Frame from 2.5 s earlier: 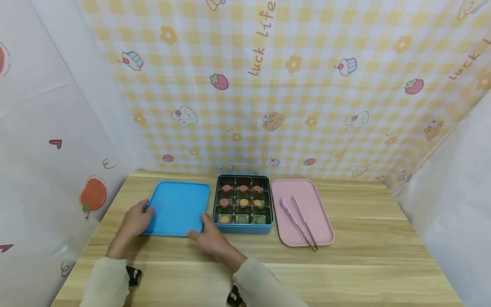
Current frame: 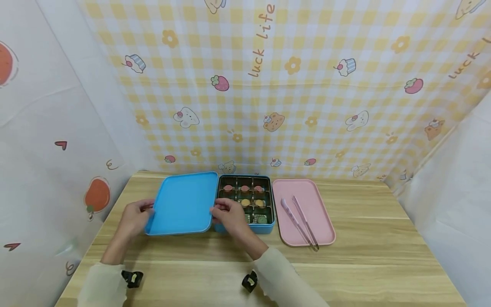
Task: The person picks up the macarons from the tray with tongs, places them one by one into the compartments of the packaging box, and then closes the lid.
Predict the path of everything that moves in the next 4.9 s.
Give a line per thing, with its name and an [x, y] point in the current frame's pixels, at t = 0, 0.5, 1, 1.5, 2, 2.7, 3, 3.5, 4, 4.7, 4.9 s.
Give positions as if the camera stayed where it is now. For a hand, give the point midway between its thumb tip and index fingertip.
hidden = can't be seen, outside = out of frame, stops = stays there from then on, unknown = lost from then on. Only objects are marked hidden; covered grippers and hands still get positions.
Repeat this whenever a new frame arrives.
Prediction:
blue square box lid: [183, 204] [193, 203] [200, 202] [211, 202] [219, 201] [229, 198] [233, 195] [235, 185] [236, 181] stops
left hand: [147, 206] [156, 205] [164, 202] [174, 200] [184, 200] [193, 198] [200, 200] [199, 191] [199, 185] stops
right hand: [208, 206] [218, 206] [227, 204] [237, 205] [245, 203] [256, 200] [261, 196] [264, 190] [265, 189] [267, 187] [268, 186]

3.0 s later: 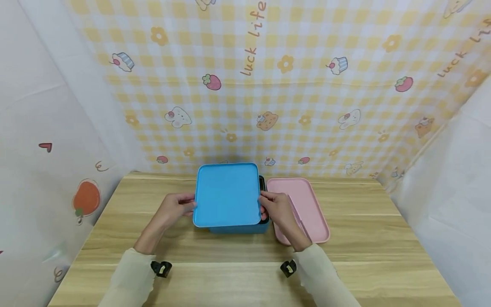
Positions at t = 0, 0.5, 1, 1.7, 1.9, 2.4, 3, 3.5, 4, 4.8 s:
blue square box lid: [227, 195] [229, 185] [230, 181] [229, 180] [229, 180] [229, 181] [233, 183] [235, 186] [238, 187] [238, 193]
left hand: [193, 201] [192, 192] [192, 186] [193, 187] [194, 186] [196, 186] [193, 181] [199, 181] [206, 184] [208, 189]
right hand: [255, 196] [258, 190] [259, 189] [261, 187] [262, 186] [265, 184] [266, 187] [263, 180] [264, 182] [261, 189]

